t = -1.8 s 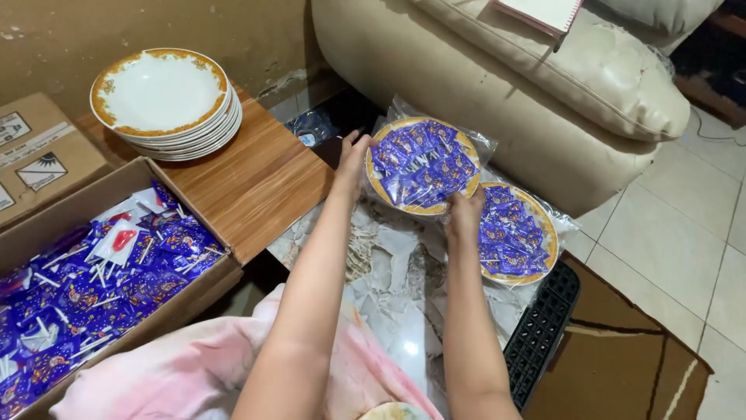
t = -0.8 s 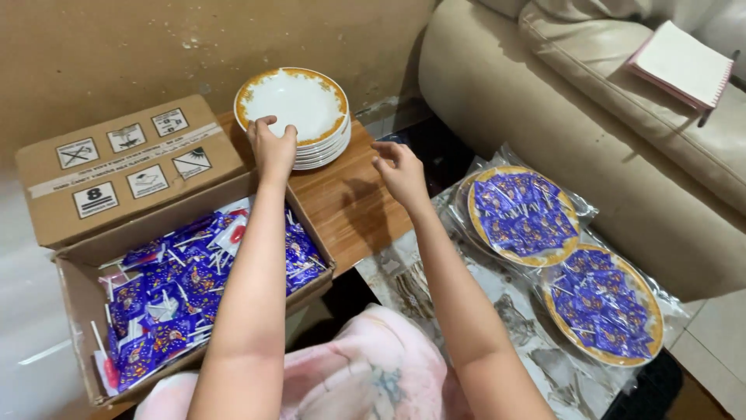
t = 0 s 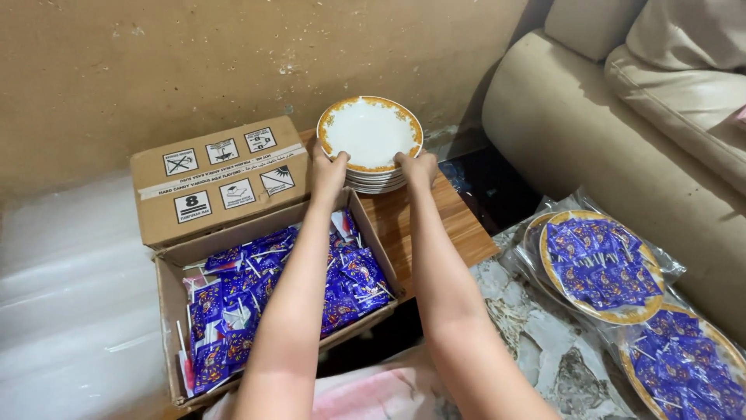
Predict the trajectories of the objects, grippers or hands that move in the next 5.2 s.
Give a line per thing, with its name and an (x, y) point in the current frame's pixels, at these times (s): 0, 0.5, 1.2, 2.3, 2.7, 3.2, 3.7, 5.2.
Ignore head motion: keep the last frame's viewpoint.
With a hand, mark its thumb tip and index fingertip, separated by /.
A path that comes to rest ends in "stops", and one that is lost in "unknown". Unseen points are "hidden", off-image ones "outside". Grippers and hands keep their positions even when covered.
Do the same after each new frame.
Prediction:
white plate with gold rim: (369, 133) (372, 127) (255, 173) (231, 186) stops
clear plastic bag: hidden (77, 379) (77, 379) (77, 379) (62, 373) (56, 282) (226, 166) (223, 172)
left hand: (352, 155)/(323, 139) (339, 147)/(312, 139) (193, 198)/(181, 191) (144, 318)/(114, 300) (121, 295)/(123, 294) (77, 234)/(78, 224) (241, 213)/(253, 197) (132, 206)/(108, 200)
right hand: (395, 158)/(411, 158) (404, 139)/(421, 135) (300, 180)/(307, 159) (130, 263)/(130, 233) (128, 255)/(122, 232) (171, 231)/(151, 198) (275, 131)/(269, 125) (317, 137)/(320, 132)

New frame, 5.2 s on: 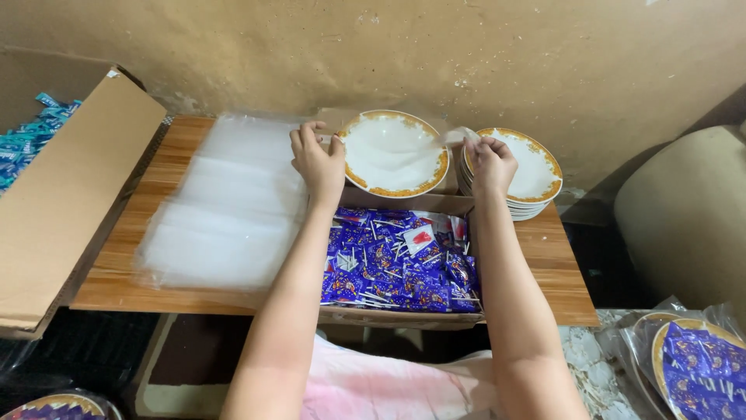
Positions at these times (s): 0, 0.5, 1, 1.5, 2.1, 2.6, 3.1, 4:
white plate with gold rim: (392, 153) (392, 153) (392, 153) (398, 154) (427, 203) (417, 224) (417, 214) (422, 202)
left hand: (333, 140)/(324, 129) (390, 143)/(372, 120) (343, 133)/(344, 128) (354, 138)/(344, 129) (364, 138)/(360, 123) (379, 149)/(380, 141) (378, 144)/(376, 145) (372, 138)/(374, 142)
right hand: (478, 143)/(482, 140) (416, 145)/(421, 135) (444, 138)/(444, 132) (424, 177)/(441, 172) (460, 178)/(458, 164) (445, 183)/(433, 170) (448, 183)/(437, 170) (450, 178)/(446, 158)

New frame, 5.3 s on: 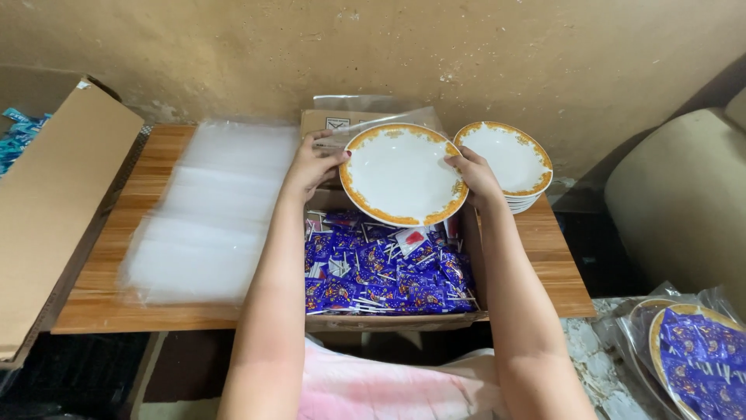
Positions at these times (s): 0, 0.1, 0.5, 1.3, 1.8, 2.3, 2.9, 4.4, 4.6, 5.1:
white plate with gold rim: (403, 174) (400, 168) (390, 162) (385, 151) stops
purple-wrapped lollipop: hidden hidden hidden hidden hidden hidden hidden (383, 172) (381, 169) (366, 150)
purple-wrapped lollipop: hidden hidden hidden hidden hidden hidden (419, 231) (416, 179) (408, 176) (397, 154)
left hand: (352, 154)/(331, 132) (346, 146)/(327, 132) (332, 148)/(327, 135) (339, 155)/(335, 144) (351, 244)/(353, 229) (378, 263)/(366, 228) (381, 275)/(368, 245) (380, 190)/(389, 183) (388, 189)/(392, 177) (376, 169)/(378, 158)
right hand: (444, 158)/(444, 149) (443, 154)/(444, 146) (429, 160)/(443, 149) (418, 161)/(434, 154) (430, 236)/(427, 238) (413, 292)/(409, 261) (412, 241)/(416, 229) (427, 194)/(418, 186) (418, 187)/(409, 182) (397, 171)/(394, 163)

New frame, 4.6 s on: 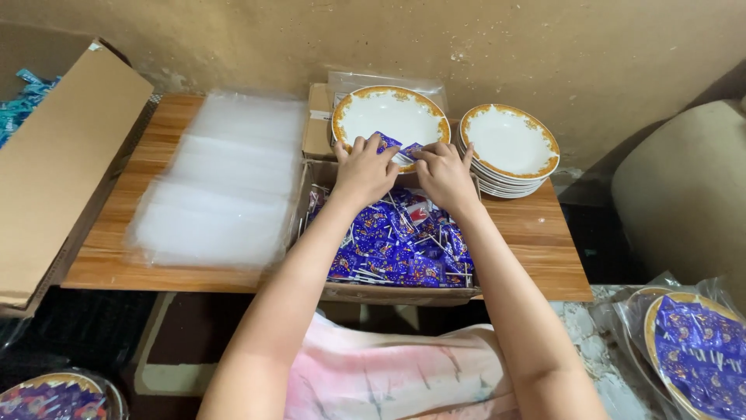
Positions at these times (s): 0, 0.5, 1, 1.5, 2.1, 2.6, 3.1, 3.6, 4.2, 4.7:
purple-wrapped lollipop: (386, 144) (372, 128) (373, 118) stops
purple-wrapped lollipop: (413, 152) (402, 132) (394, 118) stops
purple-wrapped lollipop: hidden hidden hidden hidden hidden hidden (367, 218) (356, 198) (361, 193) (348, 145)
purple-wrapped lollipop: hidden hidden hidden hidden hidden hidden hidden hidden (428, 206) (427, 152)
left hand: (391, 163)/(397, 152) (381, 145)/(383, 135) (377, 135)/(376, 122) (375, 132)/(384, 124) (347, 227)/(348, 229) (373, 239)/(373, 208) (363, 239)/(370, 213) (355, 210)/(361, 194) (351, 212)/(362, 175) (347, 155)/(347, 146)
right hand: (421, 164)/(413, 159) (402, 146)/(399, 140) (387, 138)/(388, 125) (410, 134)/(400, 126) (410, 231)/(408, 231) (385, 235)/(394, 214) (399, 219)/(400, 209) (413, 229)/(416, 223) (417, 212)/(418, 199) (425, 158)/(426, 153)

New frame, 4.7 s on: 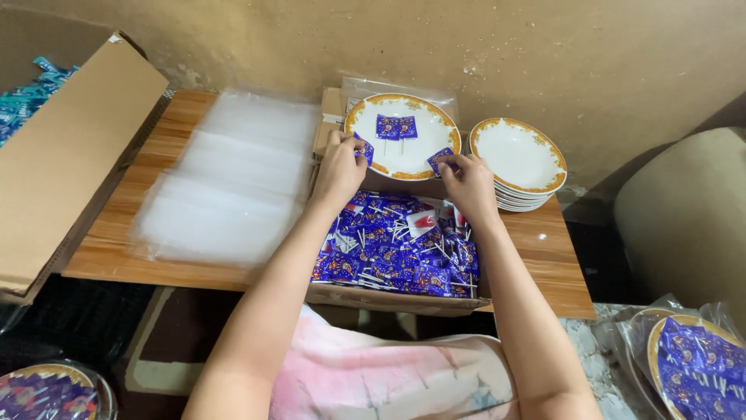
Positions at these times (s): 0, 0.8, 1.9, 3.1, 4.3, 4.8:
purple-wrapped lollipop: (364, 149) (368, 140) (380, 125) (380, 118) (380, 128) (380, 128)
purple-wrapped lollipop: (442, 161) (425, 133) (419, 127) (419, 120) (421, 130) (421, 130)
left hand: (362, 159)/(362, 150) (362, 144)/(356, 139) (381, 126)/(378, 129) (390, 146)/(392, 134) (359, 224)/(359, 228) (361, 263)/(368, 243)
right hand: (440, 167)/(440, 161) (422, 149)/(421, 136) (420, 148)/(419, 134) (415, 149)/(406, 132) (437, 193)/(434, 188) (404, 266)/(388, 242)

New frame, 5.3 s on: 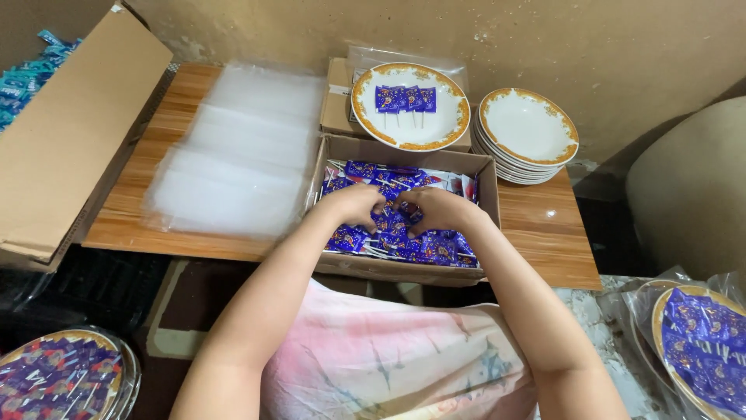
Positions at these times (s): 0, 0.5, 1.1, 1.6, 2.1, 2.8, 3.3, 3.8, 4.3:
purple-wrapped lollipop: (381, 212) (381, 182) (373, 130) (373, 127) (373, 126) (391, 97) (395, 88) (391, 79) (393, 76)
purple-wrapped lollipop: (408, 211) (413, 204) (426, 146) (433, 136) (439, 132) (419, 100) (417, 82) stops
left hand: (373, 232)/(375, 216) (378, 197)/(391, 171) (371, 135)/(366, 128) (365, 144)/(367, 115) (359, 142)/(356, 147) (376, 102)/(378, 101) (379, 96)/(383, 82) (391, 102)/(392, 96) (384, 97)/(387, 99)
right hand: (411, 240)/(397, 207) (412, 225)/(410, 206) (426, 157)/(440, 130) (440, 154)/(455, 138) (456, 155)/(460, 153) (432, 111)/(432, 113) (426, 98)/(429, 99) (418, 113)/(417, 106) (431, 103)/(429, 95)

